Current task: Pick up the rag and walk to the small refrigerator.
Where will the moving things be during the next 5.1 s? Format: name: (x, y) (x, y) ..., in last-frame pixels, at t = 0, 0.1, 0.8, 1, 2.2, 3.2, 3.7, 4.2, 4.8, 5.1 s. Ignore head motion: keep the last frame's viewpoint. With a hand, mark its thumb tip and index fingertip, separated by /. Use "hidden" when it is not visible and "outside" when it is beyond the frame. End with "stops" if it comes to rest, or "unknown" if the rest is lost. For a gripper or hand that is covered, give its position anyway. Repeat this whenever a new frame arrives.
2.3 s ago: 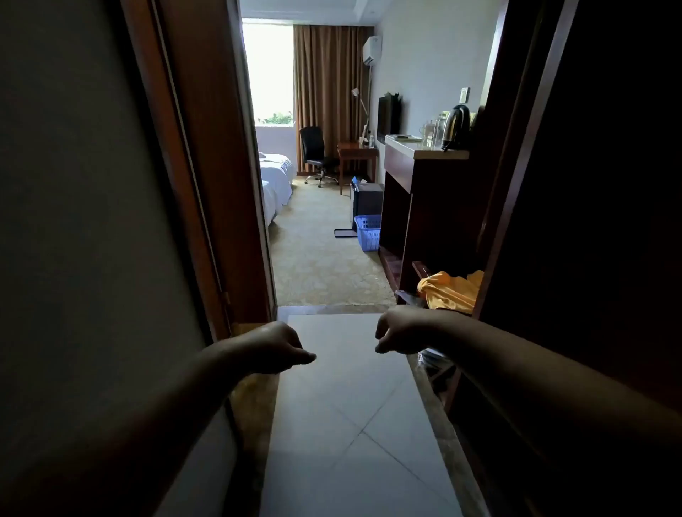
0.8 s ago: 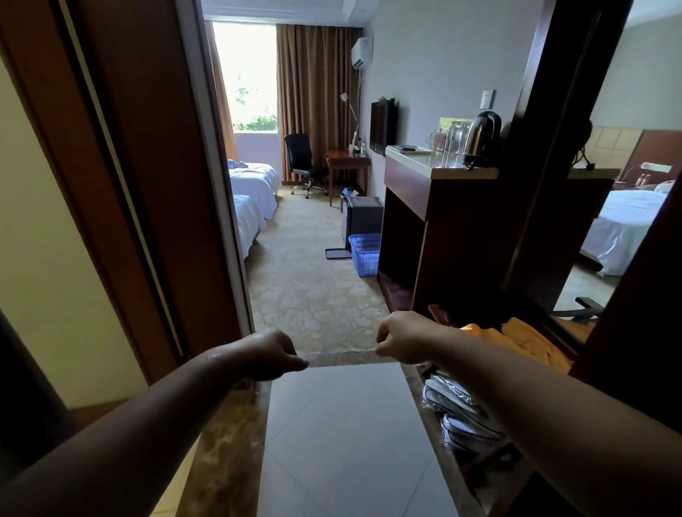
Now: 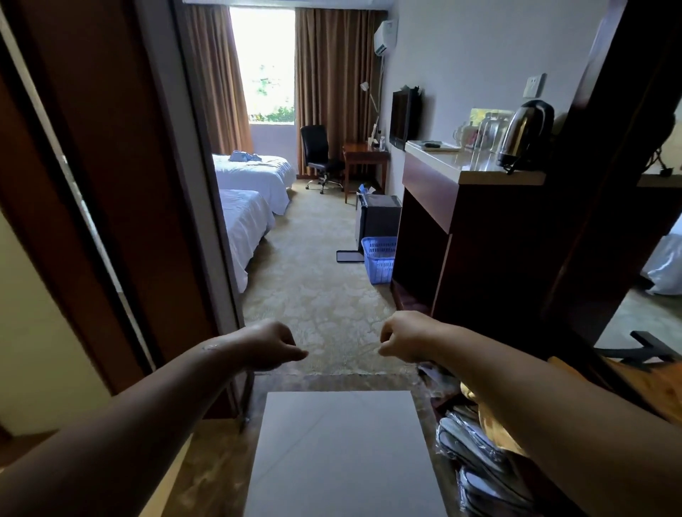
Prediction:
left hand: (308, 351)/(293, 358) (322, 337)/(304, 345) (329, 274)/(319, 279) (316, 255)/(308, 261) (342, 204)/(337, 207) (346, 173)/(340, 178) (354, 171)/(351, 175) (389, 152)/(385, 155) (426, 139)/(425, 141) (429, 141)/(423, 140)
right hand: (378, 348)/(383, 347) (385, 336)/(391, 336) (375, 280)/(379, 281) (359, 261)/(365, 264) (369, 205)/(372, 208) (368, 177)/(372, 181) (370, 173)/(372, 176) (395, 152)/(396, 154) (424, 137)/(428, 139) (435, 144)/(442, 148)

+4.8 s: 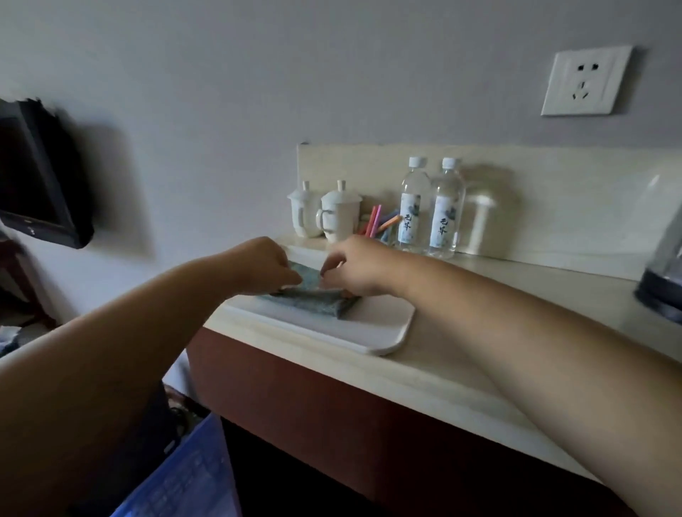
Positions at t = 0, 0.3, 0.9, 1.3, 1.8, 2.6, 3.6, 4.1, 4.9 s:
folded green rag: (309, 292) (309, 292) (293, 284) (271, 271) (59, 411) hidden outside outside outside
left hand: (298, 277)/(286, 283) (286, 270)/(264, 275) (269, 270)/(259, 265) (244, 262)/(229, 256) (11, 423)/outside unknown
right hand: (315, 283)/(318, 280) (355, 289)/(379, 294) (330, 279)/(333, 278) (311, 264)/(315, 254) (105, 360)/(117, 347) unknown

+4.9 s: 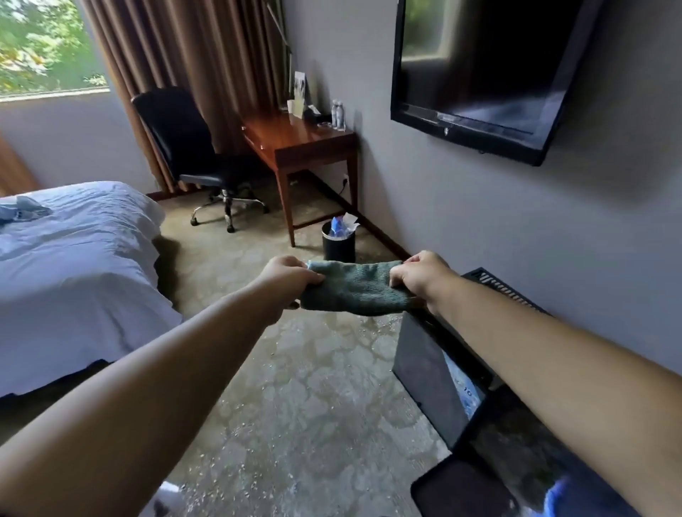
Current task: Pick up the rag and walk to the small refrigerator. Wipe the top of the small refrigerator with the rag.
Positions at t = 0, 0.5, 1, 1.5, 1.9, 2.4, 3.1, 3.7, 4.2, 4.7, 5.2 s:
folded green rag: (355, 288) (421, 215) (472, 212) (459, 189) (452, 191) (447, 230) (439, 286) (438, 303) (443, 304) (467, 291) (472, 286)
left hand: (322, 276)/(315, 271) (398, 203)/(392, 201) (453, 200)/(445, 198) (450, 173)/(446, 175) (446, 176)/(443, 177) (438, 218)/(433, 215) (430, 272)/(427, 270) (434, 293)/(439, 278) (442, 303)/(450, 293) (464, 291)/(471, 282) (470, 285)/(477, 277)
right hand: (388, 281)/(399, 270) (447, 214)/(457, 206) (500, 216)/(513, 210) (483, 196)/(490, 192) (471, 198)/(480, 194) (464, 241)/(474, 237) (452, 298)/(463, 294) (448, 311)/(460, 300) (439, 307)/(452, 301) (464, 293)/(475, 288) (471, 287)/(482, 283)

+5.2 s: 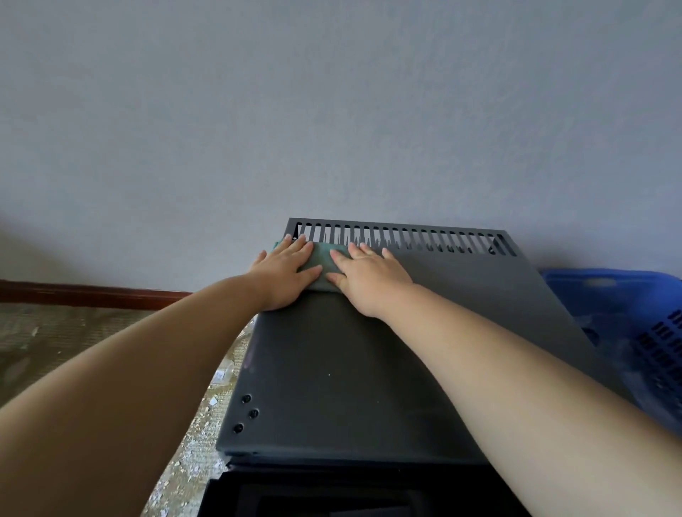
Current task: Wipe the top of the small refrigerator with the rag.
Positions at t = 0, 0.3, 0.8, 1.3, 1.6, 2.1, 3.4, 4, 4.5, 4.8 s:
folded green rag: (322, 264) (319, 270) (308, 307) (302, 399) (311, 402) (323, 306) (329, 273) (352, 373) (393, 397) (402, 333)
left hand: (318, 265)/(310, 237) (313, 274)/(307, 245) (302, 315)/(294, 274) (305, 415)/(289, 343) (312, 423)/(305, 353) (315, 314)/(301, 277) (325, 283)/(320, 258) (354, 396)/(342, 343) (399, 427)/(386, 364) (408, 354)/(394, 308)
right hand: (327, 270)/(333, 245) (325, 279)/(329, 253) (312, 321)/(317, 284) (304, 432)/(314, 361) (301, 504)/(321, 419) (333, 334)/(318, 286) (333, 288)/(322, 261) (359, 396)/(339, 352) (396, 416)/(383, 371) (410, 343)/(399, 312)

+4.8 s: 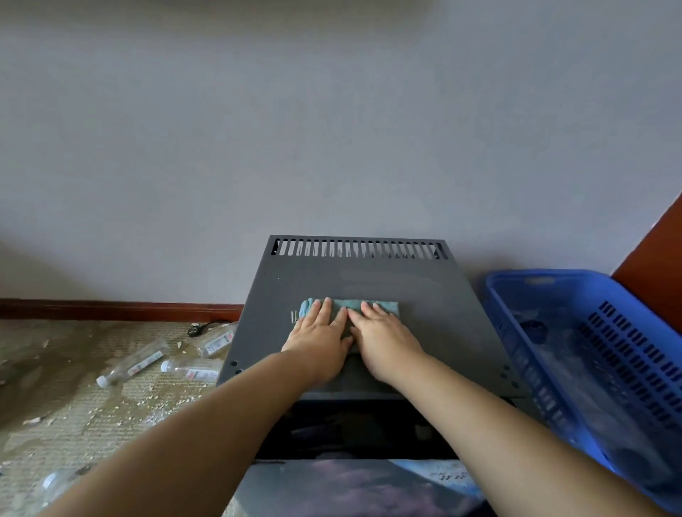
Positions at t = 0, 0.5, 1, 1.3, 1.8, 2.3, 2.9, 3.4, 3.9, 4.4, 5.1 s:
folded green rag: (347, 317) (351, 264) (351, 251) (354, 262) (369, 326) (397, 354) (385, 263) (384, 252) (399, 306) (445, 369) (424, 261)
left hand: (350, 330)/(343, 299) (351, 274)/(348, 254) (354, 259)/(349, 244) (355, 272)/(352, 257) (373, 347)/(373, 319) (401, 372)/(402, 341) (389, 270)/(388, 255) (383, 261)/(381, 251) (404, 322)/(401, 302) (446, 391)/(451, 361) (416, 273)/(425, 256)
right hand: (351, 322)/(347, 302) (355, 269)/(351, 254) (357, 254)/(351, 241) (357, 266)/(354, 256) (375, 333)/(369, 311) (402, 364)/(396, 333) (389, 266)/(386, 251) (387, 257)/(384, 243) (404, 317)/(399, 294) (454, 383)/(442, 349) (430, 262)/(425, 253)

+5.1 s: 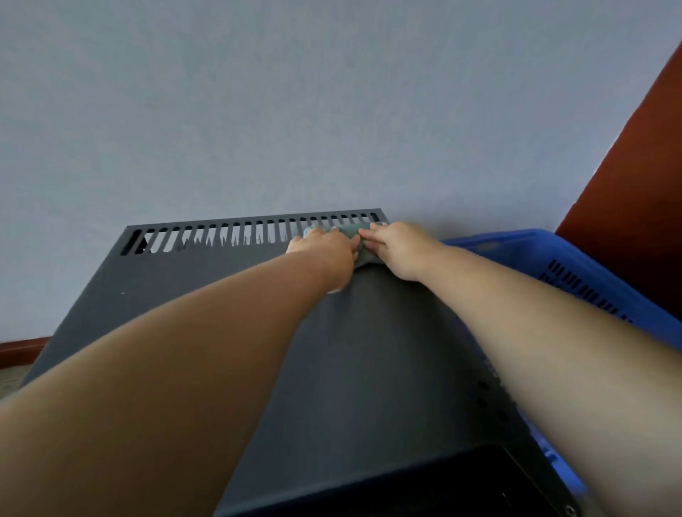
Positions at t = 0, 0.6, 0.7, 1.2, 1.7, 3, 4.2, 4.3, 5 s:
folded green rag: (355, 238) (361, 251) (370, 266) (414, 393) (350, 334) (28, 325) (162, 217) (160, 218) (170, 274)
left hand: (345, 255)/(356, 231) (357, 275)/(366, 250) (365, 291)/(372, 266) (413, 439)/(421, 380) (237, 390)/(208, 318) (132, 396)/(53, 298) (144, 237)/(153, 217) (142, 240)/(154, 218) (151, 311)/(172, 279)
right hand: (363, 239)/(357, 227) (374, 254)/(368, 239) (380, 270)/(373, 251) (415, 412)/(406, 355) (324, 345)/(346, 290) outside/(50, 289) (150, 230)/(152, 217) (149, 232)/(151, 220) (167, 302)/(162, 280)

